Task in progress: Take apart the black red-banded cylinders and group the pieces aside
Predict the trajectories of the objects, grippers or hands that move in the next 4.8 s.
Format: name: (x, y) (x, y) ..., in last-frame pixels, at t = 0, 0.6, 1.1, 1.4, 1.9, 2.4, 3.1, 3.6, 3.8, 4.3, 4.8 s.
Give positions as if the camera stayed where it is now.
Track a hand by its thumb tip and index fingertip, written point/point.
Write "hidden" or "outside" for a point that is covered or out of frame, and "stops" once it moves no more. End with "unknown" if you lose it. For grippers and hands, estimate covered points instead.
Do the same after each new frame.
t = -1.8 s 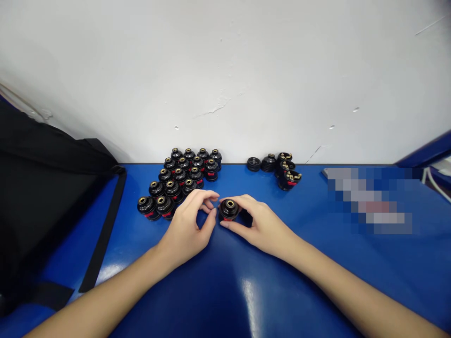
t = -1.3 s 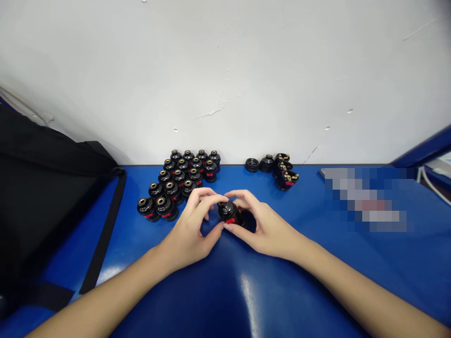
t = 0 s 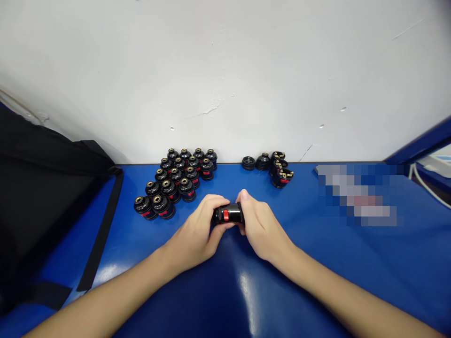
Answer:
black red-banded cylinder body: (230, 214) (227, 221) (227, 219) (225, 217) (218, 207) (218, 207) (218, 206) (220, 208) (222, 205) (220, 205) (219, 207)
black threaded ring: (241, 213) hidden hidden hidden (230, 205) (230, 208) (229, 207) (230, 209) (234, 203) (230, 206) (229, 207)
black domed cap with brass insert: (217, 216) (218, 225) (217, 223) (215, 220) (206, 208) (206, 208) (205, 206) (204, 207) (209, 206) (205, 203) (202, 205)
left hand: (229, 222)/(232, 205) (232, 227)/(227, 217) (235, 225)/(226, 219) (232, 218)/(224, 220) (221, 215)/(218, 206) (219, 215)/(218, 202) (217, 208)/(215, 206) (214, 205)/(212, 210) (217, 215)/(221, 199) (214, 205)/(215, 202) (214, 200)/(212, 208)
right hand: (240, 191)/(239, 217) (233, 200)/(237, 226) (236, 199)/(238, 227) (236, 199)/(239, 226) (226, 207)/(222, 207) (225, 206)/(223, 208) (224, 219)/(222, 201) (225, 221)/(222, 203) (225, 211)/(222, 194) (225, 218)/(221, 195) (227, 212)/(222, 203)

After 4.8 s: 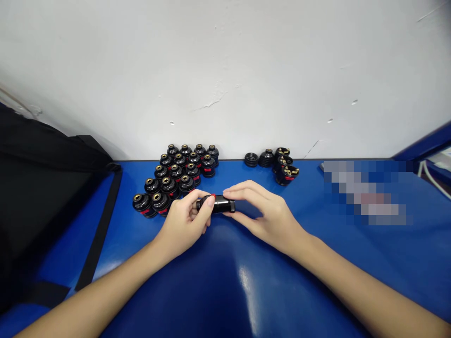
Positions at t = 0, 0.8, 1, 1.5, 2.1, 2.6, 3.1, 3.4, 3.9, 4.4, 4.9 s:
black threaded ring: (232, 206) (231, 207) (236, 200) (232, 209) (232, 205) (239, 198) (234, 204) (233, 199) (235, 199) (237, 200) (235, 196)
black domed cap with brass insert: (203, 203) (199, 202) (210, 202) (200, 203) (200, 202) (212, 206) (204, 203) (207, 202) stops
left hand: (216, 198)/(214, 206) (212, 193)/(211, 206) (219, 208)/(220, 196) (214, 192)/(210, 211) (213, 193)/(213, 206) (222, 214)/(223, 199) (213, 200)/(213, 202) (215, 206)/(216, 196) (217, 209)/(217, 197) (216, 209)/(218, 196) (215, 204)/(216, 195)
right hand: (229, 210)/(224, 202) (233, 211)/(218, 201) (228, 208)/(224, 186) (232, 213)/(216, 198) (228, 212)/(219, 197) (237, 198)/(224, 190) (225, 219)/(220, 191) (230, 202)/(222, 196) (232, 199)/(223, 194) (234, 198)/(226, 196) (228, 208)/(223, 188)

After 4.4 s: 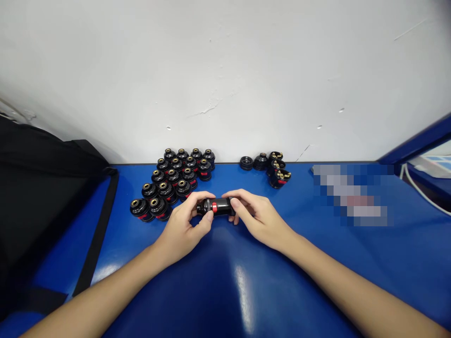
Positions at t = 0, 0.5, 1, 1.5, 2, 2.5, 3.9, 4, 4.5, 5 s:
black red-banded cylinder body: (219, 207) (217, 203) (215, 204) (219, 208) (220, 208) (220, 209) (224, 212) (224, 212) (224, 215) (219, 217)
black threaded ring: (231, 206) (229, 202) (238, 192) (246, 160) stops
black domed cap with brass insert: (205, 207) (203, 204) (199, 203) (203, 206) (203, 206) (204, 207) (209, 212) (209, 212) (210, 213) (199, 214)
left hand: (212, 213)/(214, 201) (211, 209)/(212, 199) (206, 202)/(208, 199) (210, 206)/(212, 202) (211, 206)/(213, 202) (211, 206)/(213, 203) (215, 211)/(216, 210) (216, 210)/(216, 210) (216, 211)/(216, 212) (206, 204)/(205, 216)
right hand: (229, 203)/(222, 200) (223, 213)/(218, 194) (232, 200)/(235, 199) (247, 164)/(244, 166) (247, 160)/(245, 162) (245, 161)/(246, 162) (221, 208)/(219, 214) (221, 209)/(219, 214) (223, 211)/(219, 215) (215, 216)/(212, 222)

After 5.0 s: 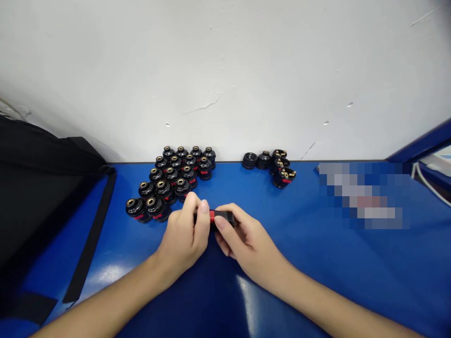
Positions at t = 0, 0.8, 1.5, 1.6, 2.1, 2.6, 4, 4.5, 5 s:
black red-banded cylinder body: (220, 218) (225, 213) (224, 215) (225, 214) (228, 216) (227, 210) (239, 170) (236, 162) (238, 158)
black domed cap with brass insert: (198, 215) (202, 214) (205, 216) (206, 215) (210, 216) (208, 213) (210, 203) (211, 206) (213, 207)
left hand: (206, 204)/(205, 217) (209, 201)/(205, 214) (213, 206)/(211, 215) (208, 201)/(206, 212) (218, 211)/(217, 210) (207, 198)/(206, 209) (219, 207)/(210, 196) (221, 214)/(215, 197) (217, 217)/(214, 191)
right hand: (215, 216)/(212, 224) (217, 217)/(218, 207) (221, 208)/(221, 217) (221, 217)/(216, 208) (224, 210)/(222, 206) (223, 220)/(222, 203) (246, 169)/(239, 172) (234, 169)/(228, 165) (221, 214)/(208, 209)

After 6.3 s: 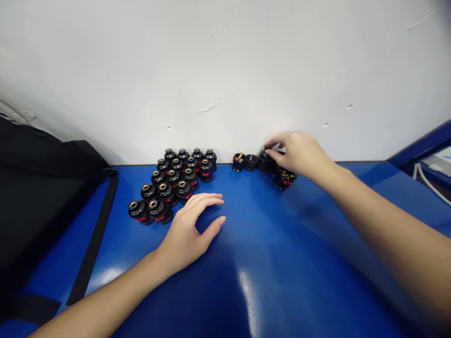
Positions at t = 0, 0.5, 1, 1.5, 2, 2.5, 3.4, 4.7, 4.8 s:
black red-banded cylinder: (206, 170) (206, 170) (206, 170) (224, 194) (224, 204) (219, 211) stops
left hand: (222, 217)/(226, 204) (216, 212)/(222, 203) (214, 213)/(221, 202) (213, 214)/(220, 198) (210, 214)/(220, 197) (218, 218)/(223, 201) (219, 218)/(222, 210) (220, 214)/(223, 205) (221, 217)/(225, 205)
right hand: (270, 151)/(263, 150) (266, 151)/(263, 150) (217, 174)/(201, 168) (228, 190)/(222, 189) (224, 215)/(221, 203) (225, 212)/(223, 201) (223, 218)/(226, 213) (227, 213)/(225, 198) (230, 208)/(228, 202)

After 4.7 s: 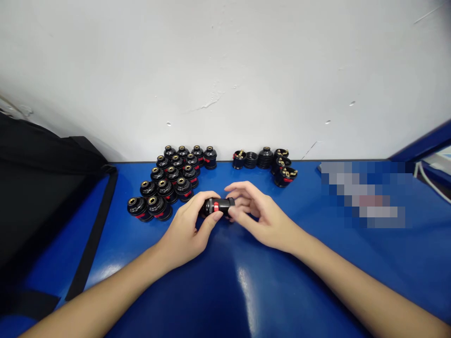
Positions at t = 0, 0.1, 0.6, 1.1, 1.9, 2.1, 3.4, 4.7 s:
left hand: (220, 211)/(223, 202) (221, 214)/(225, 202) (219, 211)/(221, 199) (218, 210)/(220, 199) (218, 209)/(219, 200) (219, 209)/(219, 204) (219, 208)/(221, 202) (214, 199)/(216, 209)
right hand: (227, 210)/(225, 195) (230, 205)/(228, 199) (228, 214)/(230, 193) (228, 218)/(230, 190) (227, 212)/(229, 198) (227, 222)/(227, 202) stops

